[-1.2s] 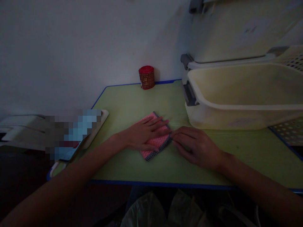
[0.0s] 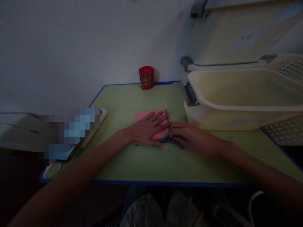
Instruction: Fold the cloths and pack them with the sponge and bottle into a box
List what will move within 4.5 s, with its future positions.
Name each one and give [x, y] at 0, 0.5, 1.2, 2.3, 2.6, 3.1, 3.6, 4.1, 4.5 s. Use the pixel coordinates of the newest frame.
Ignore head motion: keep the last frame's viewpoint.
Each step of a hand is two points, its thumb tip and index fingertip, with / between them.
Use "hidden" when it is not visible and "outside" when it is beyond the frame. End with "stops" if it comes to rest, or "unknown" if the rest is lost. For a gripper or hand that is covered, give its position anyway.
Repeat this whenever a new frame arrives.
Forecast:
left hand: [163, 147]/[171, 123] [166, 146]/[163, 138] [161, 133]/[161, 135] [158, 123]/[155, 125] [155, 119]/[155, 120] [155, 120]/[155, 120] [162, 131]/[160, 134] [165, 135]/[165, 135] [166, 138]/[169, 123]
right hand: [171, 137]/[170, 143] [173, 140]/[168, 144] [174, 140]/[161, 140] [166, 136]/[167, 139] [164, 136]/[159, 137] [164, 137]/[155, 134] [166, 136]/[165, 141] [169, 135]/[170, 140] [170, 134]/[169, 138]

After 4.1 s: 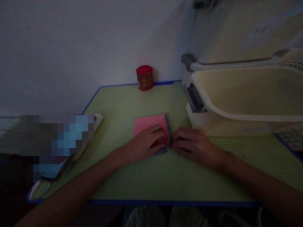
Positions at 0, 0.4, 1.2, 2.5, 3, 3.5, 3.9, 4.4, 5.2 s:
pink cloth with checkered trim: [151, 133] [152, 134] [152, 135] [152, 133] [153, 132] [154, 132] [157, 129] [163, 158] [165, 153]
left hand: [167, 144]/[167, 143] [168, 147]/[171, 129] [168, 148]/[170, 125] [170, 157]/[168, 131] [163, 142]/[165, 136] [165, 144]/[166, 138] [151, 138]/[160, 136] [154, 132]/[152, 139] [165, 147]/[165, 135]
right hand: [172, 145]/[173, 149] [173, 144]/[172, 147] [173, 146]/[171, 149] [170, 143]/[168, 143] [167, 147]/[169, 142] [170, 141]/[171, 145] [170, 137]/[169, 136] [175, 131]/[176, 139] [173, 146]/[163, 134]

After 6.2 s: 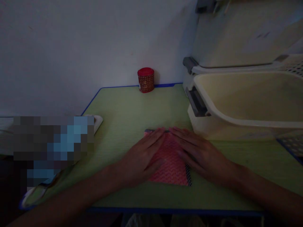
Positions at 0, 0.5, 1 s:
left hand: [165, 160]/[167, 136] [167, 171]/[173, 146] [164, 173]/[163, 170]
right hand: [179, 151]/[167, 137] [178, 183]/[169, 170] [184, 178]/[175, 173]

